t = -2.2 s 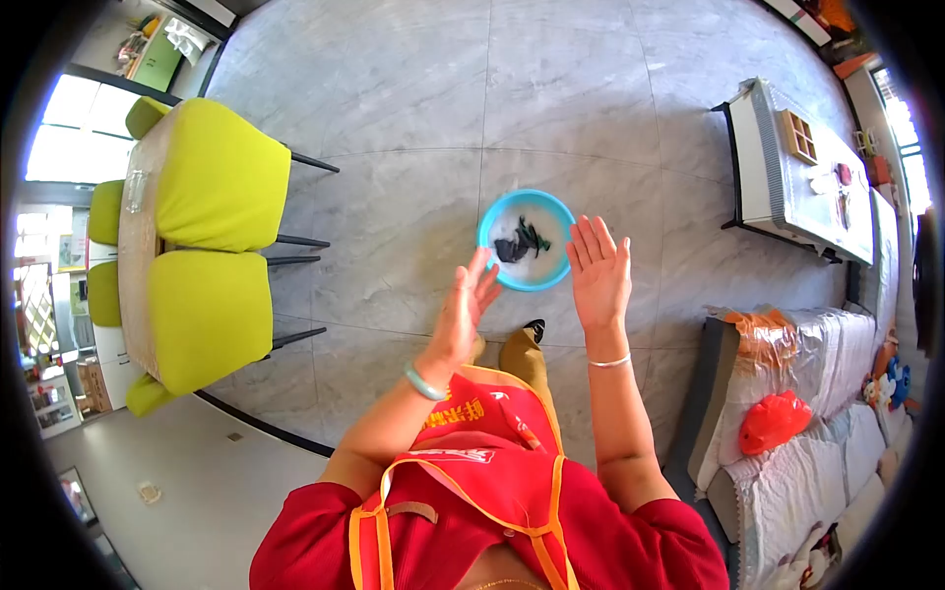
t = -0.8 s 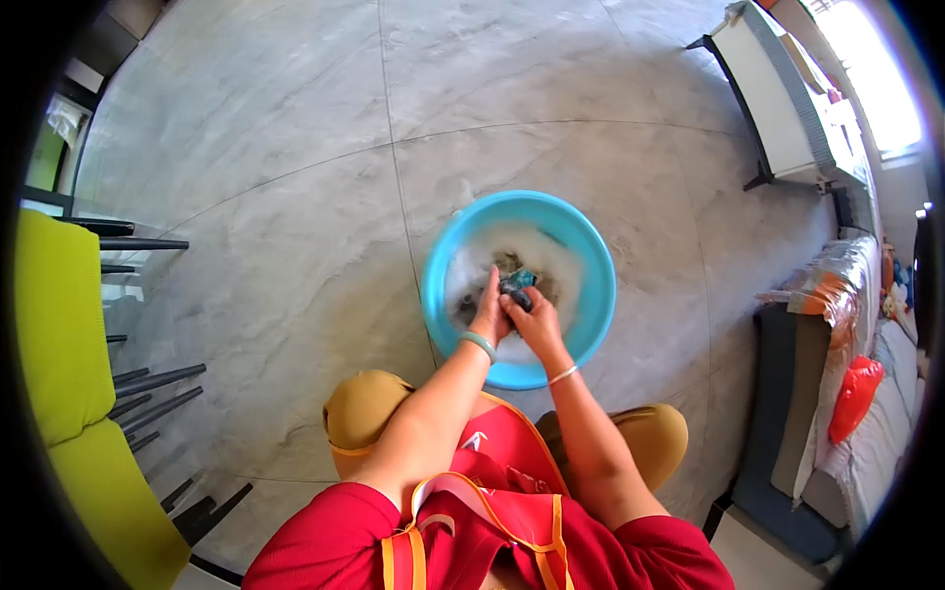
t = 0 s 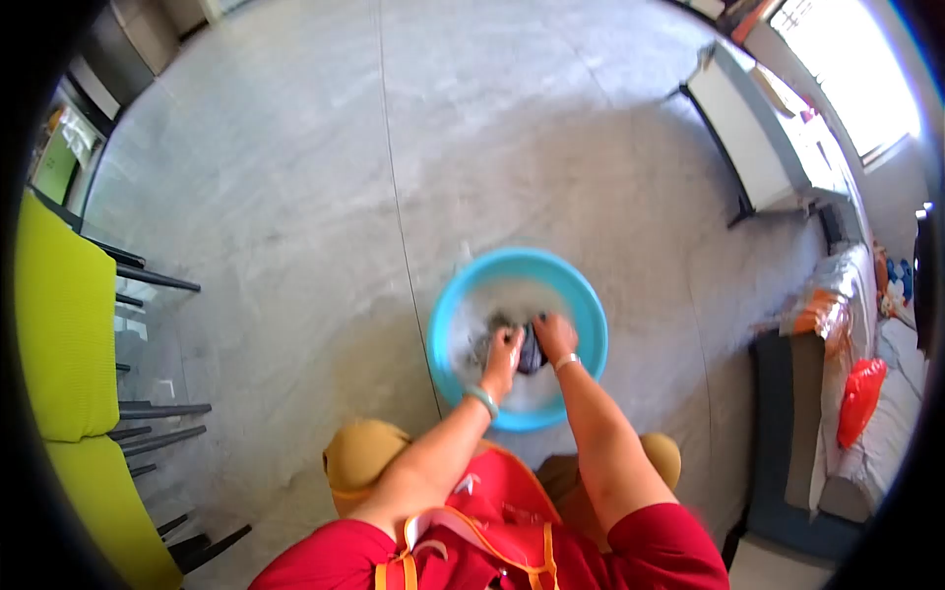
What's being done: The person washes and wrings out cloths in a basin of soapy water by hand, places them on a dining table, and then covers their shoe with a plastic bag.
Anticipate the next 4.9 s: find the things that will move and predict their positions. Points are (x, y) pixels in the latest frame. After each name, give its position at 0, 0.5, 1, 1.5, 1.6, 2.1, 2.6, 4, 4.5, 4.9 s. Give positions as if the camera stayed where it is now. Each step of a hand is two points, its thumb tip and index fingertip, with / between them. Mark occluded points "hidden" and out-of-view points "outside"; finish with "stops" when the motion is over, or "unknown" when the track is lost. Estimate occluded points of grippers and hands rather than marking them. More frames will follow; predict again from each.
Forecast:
dark grey and teal cloth: (529, 348) (489, 337) (500, 341) (523, 343) (513, 343) (491, 345) (487, 347) (515, 333) (525, 337) (498, 354)
left hand: (519, 330)/(515, 331) (481, 336)/(495, 340) (490, 336)/(506, 336) (509, 330)/(498, 319) (487, 336)/(469, 319) (477, 331)/(505, 338) (481, 335)/(504, 333) (487, 322)/(505, 323) (521, 326)/(513, 307) (499, 342)/(477, 326)
right hand: (535, 316)/(546, 320) (491, 359)/(496, 351) (476, 352)/(488, 355) (542, 320)/(547, 325) (538, 321)/(547, 323) (493, 347)/(493, 342) (486, 340)/(496, 331) (481, 343)/(491, 345) (562, 319)/(562, 324) (517, 358)/(527, 351)

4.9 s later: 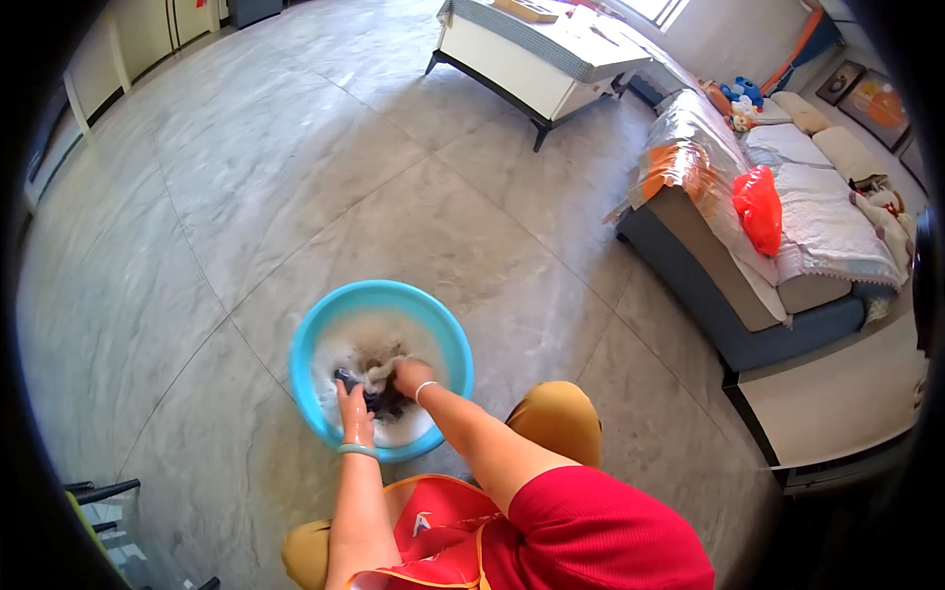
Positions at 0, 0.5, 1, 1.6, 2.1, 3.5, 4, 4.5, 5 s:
dark grey and teal cloth: (372, 392) (366, 381) (375, 385) (359, 385) (365, 371) (373, 372) (374, 373) (377, 381) (383, 377)
left hand: (360, 383)/(340, 380) (334, 373)/(351, 364) (357, 363)/(364, 360) (344, 380)/(373, 379) (342, 378)/(358, 368) (332, 363)/(366, 351) (349, 357)/(371, 347) (349, 348)/(381, 362) (352, 346)/(363, 341)
right hand: (392, 385)/(398, 374) (339, 412)/(345, 406) (369, 341)/(377, 338) (357, 393)/(366, 390) (329, 387)/(338, 385) (375, 338)/(371, 325) (389, 331)/(385, 346) (365, 371)/(363, 389) (363, 383)/(369, 404)

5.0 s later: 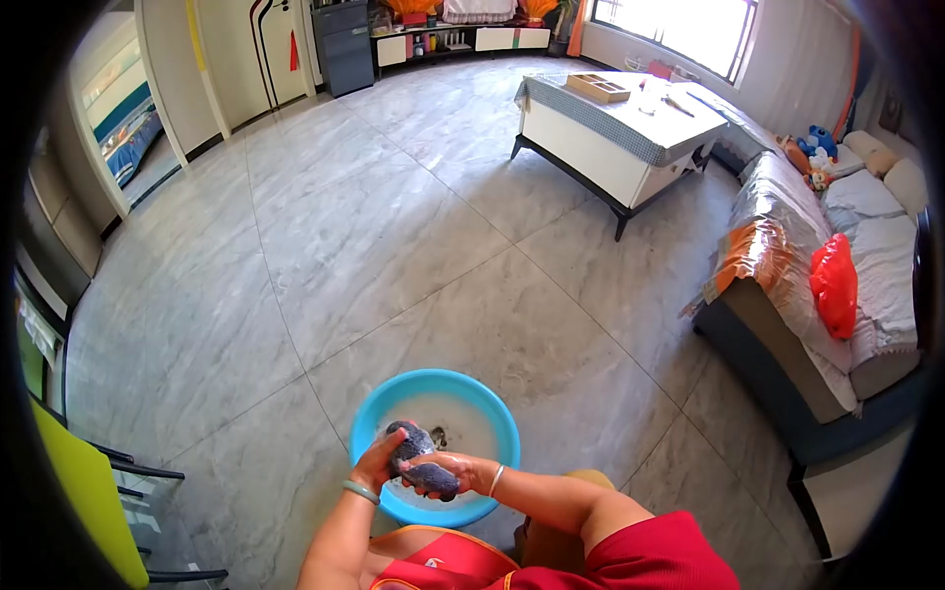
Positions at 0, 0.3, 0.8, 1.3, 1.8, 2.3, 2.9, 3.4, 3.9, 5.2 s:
dark grey and teal cloth: (421, 460) (419, 463) (417, 467) (425, 459) (435, 476) (425, 482) (395, 465) (385, 474) (407, 459) (399, 453)
left hand: (398, 430)/(412, 426) (420, 435)/(417, 431) (413, 444)/(409, 443) (406, 488)/(419, 450) (411, 463)/(428, 450) (414, 501)/(411, 493) (359, 440)/(393, 463) (319, 461)/(360, 401) (420, 437)/(407, 431) (403, 487)/(375, 428)
right hand: (401, 462)/(404, 479) (400, 475)/(403, 472) (414, 492)/(427, 466) (419, 460)/(420, 470) (422, 486)/(427, 486) (439, 497)/(435, 486) (408, 487)/(413, 481) (398, 456)/(401, 503) (400, 484)/(411, 488) (389, 445)/(400, 468)

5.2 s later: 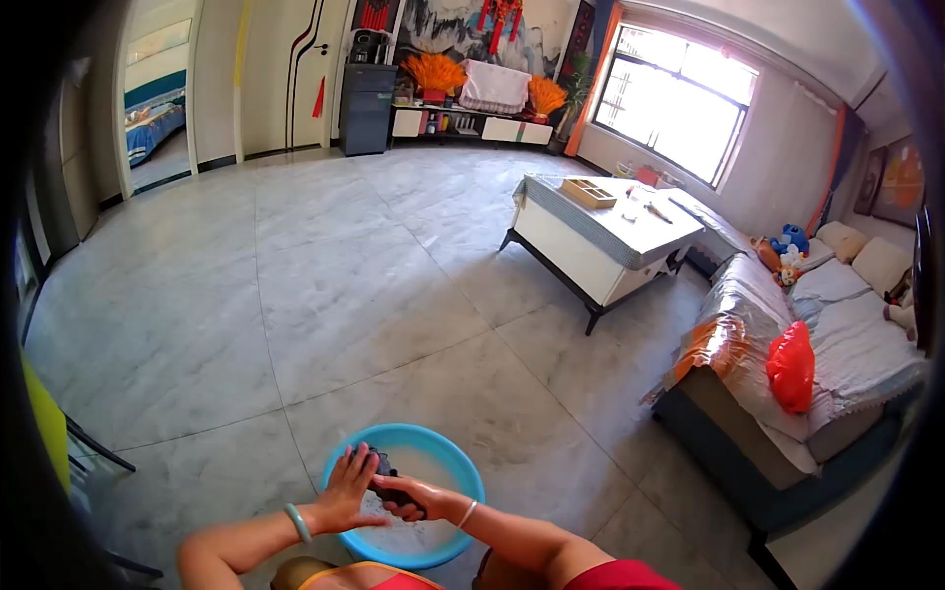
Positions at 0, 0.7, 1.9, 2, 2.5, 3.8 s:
dark grey and teal cloth: (387, 481) (382, 496) (385, 527) (384, 529) (388, 515) (392, 501)
left hand: (386, 512)/(369, 456) (369, 489)/(401, 488) (385, 538)/(385, 534) (381, 539)/(379, 535) (399, 532)/(388, 524) (369, 479)/(393, 500)
right hand: (379, 473)/(385, 494) (375, 521)/(396, 524) (398, 528)/(371, 506) (400, 532)/(379, 516) (400, 511)/(396, 505) (388, 501)/(396, 489)

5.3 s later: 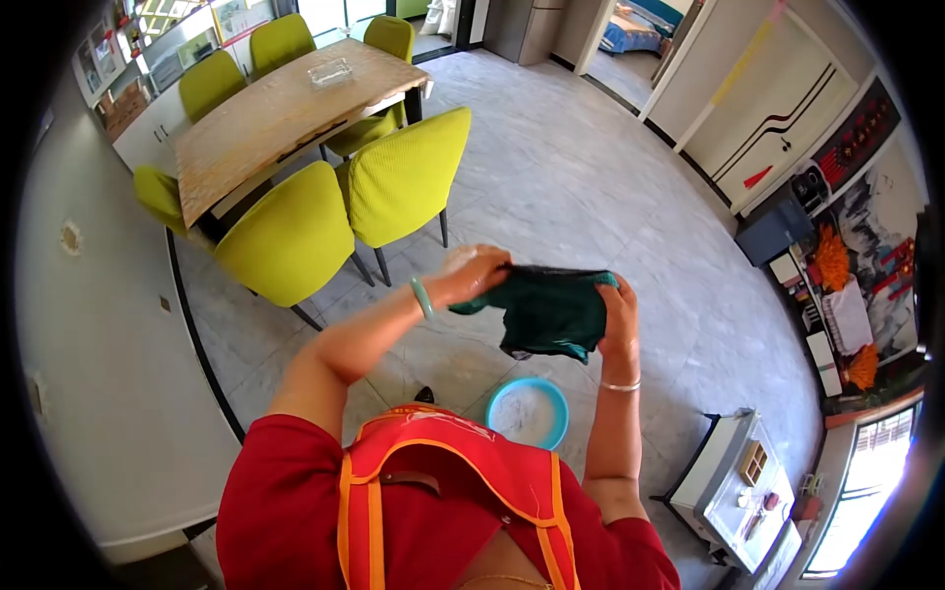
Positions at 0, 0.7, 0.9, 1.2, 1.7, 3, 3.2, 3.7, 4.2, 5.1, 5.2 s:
dark grey and teal cloth: (549, 310) (549, 201) (529, 148) (524, 167) (525, 116) (429, 69) (383, 75) (371, 74) (371, 74) hidden hidden
left hand: (504, 273)/(504, 268) (522, 151)/(520, 153) (530, 116)/(527, 111) (574, 115)/(576, 111) (547, 76)/(544, 70) (436, 20)/(426, 20) (393, 27)/(383, 31) outside outside outside outside
right hand: (598, 283)/(590, 280) (598, 162)/(594, 165) (587, 115)/(580, 109) (578, 99)/(557, 96) (537, 64)/(530, 56) (442, 22)/(434, 27) (407, 23)/(399, 30) outside outside outside outside

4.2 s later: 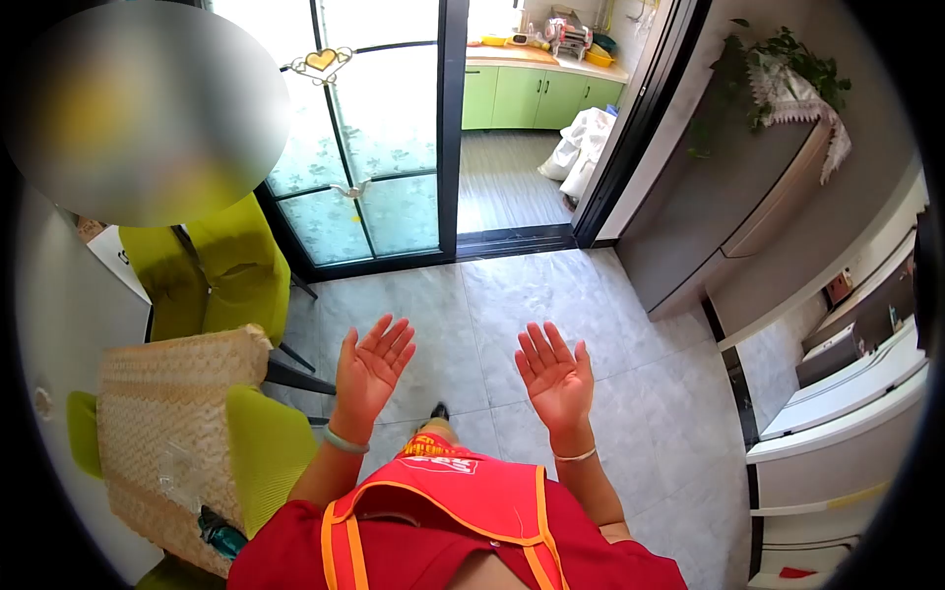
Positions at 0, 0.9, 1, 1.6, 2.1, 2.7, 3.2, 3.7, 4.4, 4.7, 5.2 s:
left hand: (354, 329)/(390, 316) (510, 104)/(528, 106) (515, 93)/(530, 96) (500, 69)/(511, 70) (519, 48)/(529, 51) (533, 40)/(541, 44) (562, 37)/(568, 43) (591, 48)/(596, 54) (631, 78)/(632, 86) (643, 94)/(640, 103) (639, 96)/(642, 96)
right hand: (583, 341)/(549, 324) (620, 129)/(605, 122) (615, 113)/(601, 107) (572, 74)/(561, 74) (576, 61)/(567, 60) (575, 47)/(568, 46) (589, 51)/(584, 53) (610, 64)/(608, 66) (641, 90)/(641, 99) (646, 109)/(651, 117) (636, 98)/(637, 99)

